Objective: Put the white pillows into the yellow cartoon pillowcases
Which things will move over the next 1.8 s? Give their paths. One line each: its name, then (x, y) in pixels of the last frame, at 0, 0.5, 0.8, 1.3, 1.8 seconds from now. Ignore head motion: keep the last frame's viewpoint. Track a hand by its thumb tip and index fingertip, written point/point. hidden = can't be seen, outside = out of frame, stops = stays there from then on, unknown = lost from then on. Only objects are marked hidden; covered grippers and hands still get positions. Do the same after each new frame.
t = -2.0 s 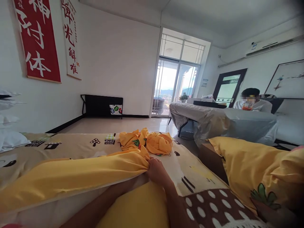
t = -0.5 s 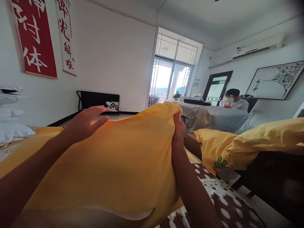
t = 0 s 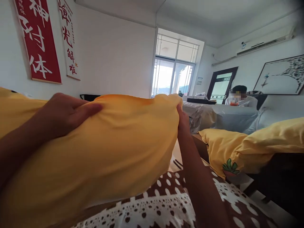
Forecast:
yellow cartoon pillowcase: (93, 152) (89, 165) (98, 164) (112, 159) (97, 150)
left hand: (96, 101)/(83, 110) (78, 129)/(76, 136) (92, 129)/(91, 133) (148, 120)/(139, 122) (122, 90)/(113, 89)
right hand: (177, 107)/(170, 113) (148, 141)/(149, 149) (147, 148)/(146, 152) (147, 150)/(145, 153) (150, 152)/(150, 157)

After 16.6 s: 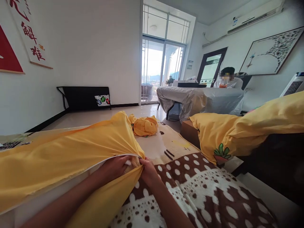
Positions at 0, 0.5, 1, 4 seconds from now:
yellow cartoon pillowcase: (74, 166) (72, 167) (71, 169) (86, 182)
white pillow: (59, 190) (58, 192) (55, 195) (44, 182)
left hand: (131, 166)/(137, 160) (132, 169)/(140, 169) (130, 163)/(136, 161) (107, 159)/(97, 165)

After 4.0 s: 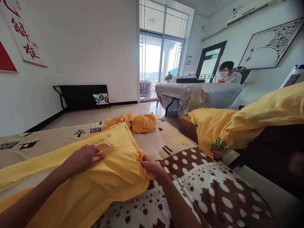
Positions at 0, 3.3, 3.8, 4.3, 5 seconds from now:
yellow cartoon pillowcase: (83, 177) hidden (104, 172) (100, 172) (99, 168)
white pillow: (40, 179) hidden hidden (92, 150) hidden

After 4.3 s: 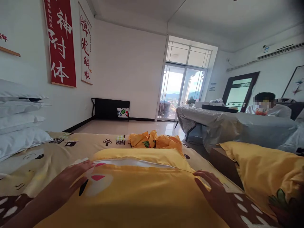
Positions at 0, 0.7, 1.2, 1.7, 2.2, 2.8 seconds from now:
yellow cartoon pillowcase: (140, 190) (140, 185) (138, 198) (140, 202) (136, 155) (141, 169)
left hand: (85, 179)/(93, 165) (111, 153)/(102, 159) (108, 168)/(102, 172) (97, 163)/(93, 169) (67, 137)/(74, 141) (107, 189)/(104, 188)
right hand: (197, 178)/(194, 176) (177, 159)/(180, 166) (171, 176)/(172, 175) (175, 163)/(177, 172) (217, 140)/(210, 133) (185, 185)/(182, 174)

